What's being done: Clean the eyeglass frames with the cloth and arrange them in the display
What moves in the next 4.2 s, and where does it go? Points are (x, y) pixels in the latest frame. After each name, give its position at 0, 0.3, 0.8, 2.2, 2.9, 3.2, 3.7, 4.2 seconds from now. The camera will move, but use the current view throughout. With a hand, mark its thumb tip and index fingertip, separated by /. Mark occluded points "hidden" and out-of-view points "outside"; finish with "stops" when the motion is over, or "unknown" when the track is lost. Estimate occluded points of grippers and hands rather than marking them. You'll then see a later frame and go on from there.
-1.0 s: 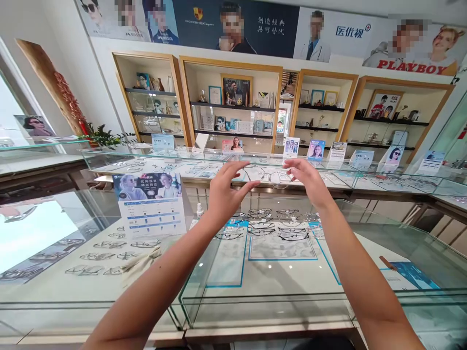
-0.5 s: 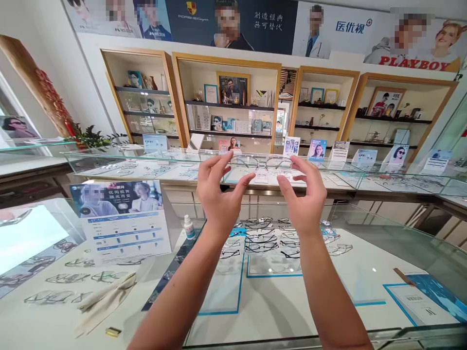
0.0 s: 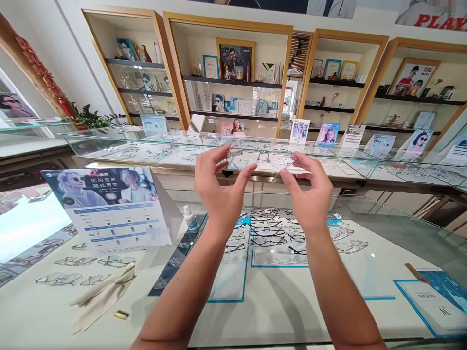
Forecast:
left hand: (254, 164)/(232, 148) (257, 165)/(237, 149) (259, 164)/(242, 151) (260, 165)/(238, 151) (258, 170)/(234, 154) (258, 167)/(234, 152) stops
right hand: (284, 171)/(292, 153) (284, 171)/(293, 154) (289, 169)/(297, 153) (287, 170)/(294, 155) (286, 171)/(292, 156) (286, 171)/(293, 156) (288, 170)/(295, 154) (296, 167)/(299, 149)

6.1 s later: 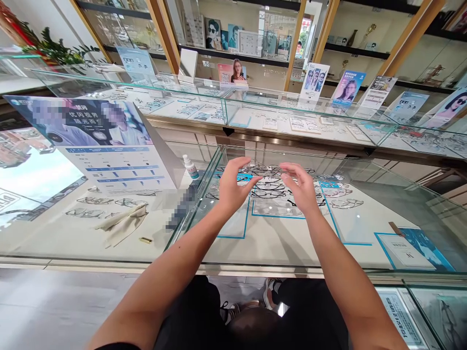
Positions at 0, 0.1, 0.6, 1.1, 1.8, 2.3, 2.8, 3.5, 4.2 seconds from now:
thin metal-rimmed eyeglasses: (266, 172) (266, 172) (268, 181) (267, 175) (247, 151) (241, 161) (240, 161) stops
left hand: (263, 178)/(251, 162) (265, 181)/(256, 164) (266, 185)/(262, 166) (270, 181)/(268, 184) (241, 156)/(241, 155) (241, 161)/(236, 159) (254, 187)/(254, 187) (225, 273)/(225, 271) (226, 271)/(227, 278)
right hand: (281, 174)/(278, 169) (277, 178)/(275, 176) (271, 184)/(272, 186) (271, 181)/(267, 181) (281, 171)/(295, 190) (280, 171)/(294, 189) (285, 170)/(296, 189) (358, 286)/(359, 309) (368, 285)/(364, 290)

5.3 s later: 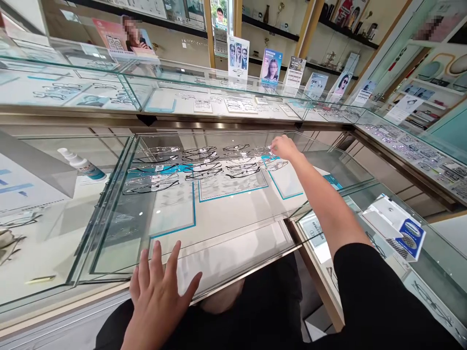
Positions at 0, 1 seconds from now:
left hand: (194, 269)/(179, 243) (192, 288)/(177, 258)

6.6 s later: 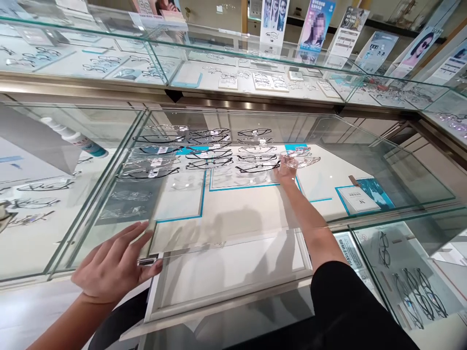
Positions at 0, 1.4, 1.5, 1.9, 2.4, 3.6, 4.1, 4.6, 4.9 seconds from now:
bunch of pink-rimmed eyeglasses: (304, 159) (303, 159) (302, 160) (303, 163) (273, 261) (315, 178) (321, 180) (316, 178) (315, 178)
left hand: (169, 249)/(154, 230) (151, 239)/(157, 230) (151, 239)/(155, 231) (151, 239)/(157, 228) (152, 239)/(164, 225) (156, 239)/(155, 227) stops

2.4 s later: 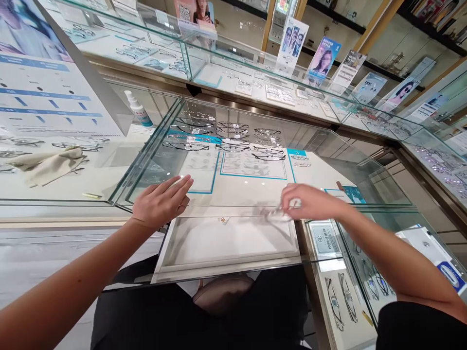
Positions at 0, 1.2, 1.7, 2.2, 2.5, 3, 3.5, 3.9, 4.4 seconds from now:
bunch of pink-rimmed eyeglasses: (276, 214) (308, 177) (313, 180) (309, 178) stops
right hand: (287, 211)/(286, 213) (300, 175)/(302, 178) (307, 177)/(311, 178) (307, 176)/(309, 173) (306, 177)/(306, 176) (304, 177)/(305, 178) (307, 173)/(309, 171) (306, 177)/(311, 176) (303, 178)/(308, 176)

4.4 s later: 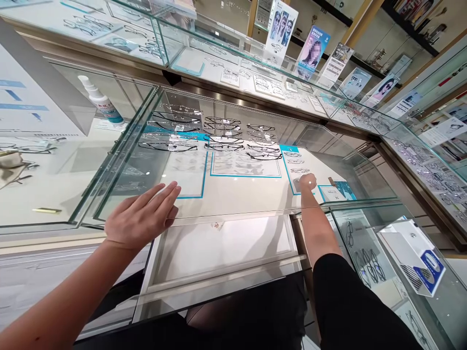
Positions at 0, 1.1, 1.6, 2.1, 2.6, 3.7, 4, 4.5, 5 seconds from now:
bunch of black-rimmed eyeglasses: (263, 153) (262, 152) (262, 162) (259, 250) (268, 200) (268, 185) stops
right hand: (298, 176)/(303, 174) (269, 156)/(267, 156) (271, 163)/(270, 169) (272, 248)/(270, 249) (273, 201)/(271, 204) (275, 187)/(272, 188) (276, 190)/(273, 192) (275, 193)/(274, 193) (274, 187)/(272, 187)

